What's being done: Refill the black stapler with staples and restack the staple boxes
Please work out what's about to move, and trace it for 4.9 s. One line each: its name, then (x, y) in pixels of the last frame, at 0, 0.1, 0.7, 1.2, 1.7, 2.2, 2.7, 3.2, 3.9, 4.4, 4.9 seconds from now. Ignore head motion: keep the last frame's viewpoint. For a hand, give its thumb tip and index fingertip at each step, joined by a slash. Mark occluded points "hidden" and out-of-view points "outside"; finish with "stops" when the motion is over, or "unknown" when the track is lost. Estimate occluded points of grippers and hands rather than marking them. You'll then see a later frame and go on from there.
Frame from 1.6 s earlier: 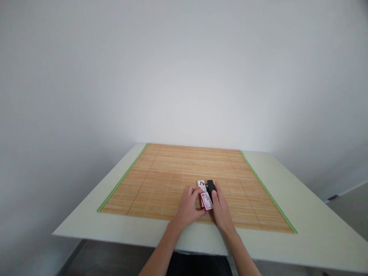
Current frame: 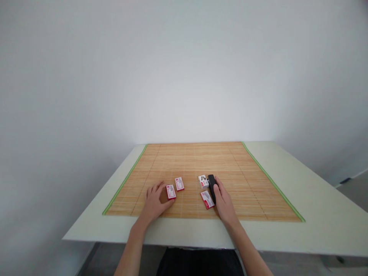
black stapler: (213, 188) (212, 187) (214, 186) (213, 188) (198, 189) (210, 188) stops
larger red and white staple box: (207, 199) (207, 199) (209, 204) (204, 205) (203, 206) (203, 206) (203, 206) (199, 210) (200, 208) (206, 206) (200, 204)
left hand: (172, 199)/(168, 186) (173, 202)/(169, 188) (205, 190)/(205, 177) (201, 203)/(205, 194) (197, 203)/(199, 193) (194, 201)/(198, 192) (197, 212)/(197, 197) (202, 219)/(201, 203) (197, 216)/(195, 204) (196, 213)/(193, 205) (197, 210)/(192, 192)
right hand: (217, 186)/(216, 177) (215, 187)/(216, 177) (211, 190)/(215, 177) (214, 193)/(214, 186) (200, 193)/(195, 187) (222, 183)/(222, 179) (230, 198)/(227, 207) (215, 205)/(215, 212) (208, 214)/(206, 201) (217, 210)/(213, 202) (201, 191)/(200, 193)

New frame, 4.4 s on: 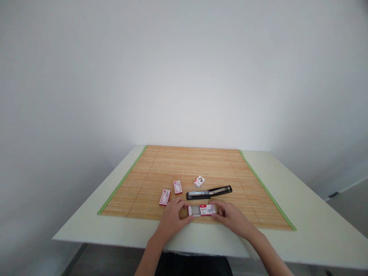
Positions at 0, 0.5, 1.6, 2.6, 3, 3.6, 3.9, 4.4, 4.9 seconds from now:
black stapler: (209, 193) (209, 193) (209, 193) (209, 193) (209, 193) (195, 192) (205, 196) (212, 199) (211, 198)
larger red and white staple box: (202, 210) (197, 208) (193, 209) (199, 211) (199, 211) (199, 211) (199, 211) (183, 204) (183, 198)
left hand: (192, 217)/(190, 208) (194, 214)/(190, 196) (189, 216)/(191, 207) (193, 210)/(191, 203) (188, 203)/(191, 198) (188, 204)/(192, 196) (193, 209)/(194, 200) (185, 204)/(178, 194) (185, 196)/(180, 182)
right hand: (213, 215)/(210, 207) (199, 195)/(197, 197) (196, 210)/(194, 212) (211, 208)/(209, 195) (230, 195)/(225, 193) (196, 194)/(194, 190) (204, 195)/(204, 190) (209, 194)/(208, 189) (209, 195)/(208, 189)

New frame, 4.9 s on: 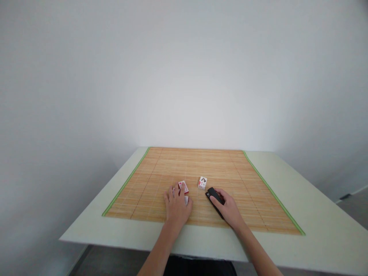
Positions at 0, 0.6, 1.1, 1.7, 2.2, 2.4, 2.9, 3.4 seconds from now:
black stapler: (216, 200) (216, 201) (215, 200) (207, 206) (169, 195) (166, 193) stops
white staple box with black picture: (202, 182) (193, 183) (184, 183) (160, 183) (163, 182) (163, 180) stops
small red staple box: (183, 186) (180, 186) (178, 186) (154, 184) (157, 183) (156, 183) stops
left hand: (188, 198)/(184, 184) (195, 188)/(194, 180) (191, 196)/(189, 182) (158, 189)/(159, 181) stops
right hand: (213, 197)/(212, 191) (213, 197)/(212, 191) (213, 197)/(211, 192) (208, 210)/(208, 195) (168, 209)/(172, 191) (166, 207)/(169, 190) stops

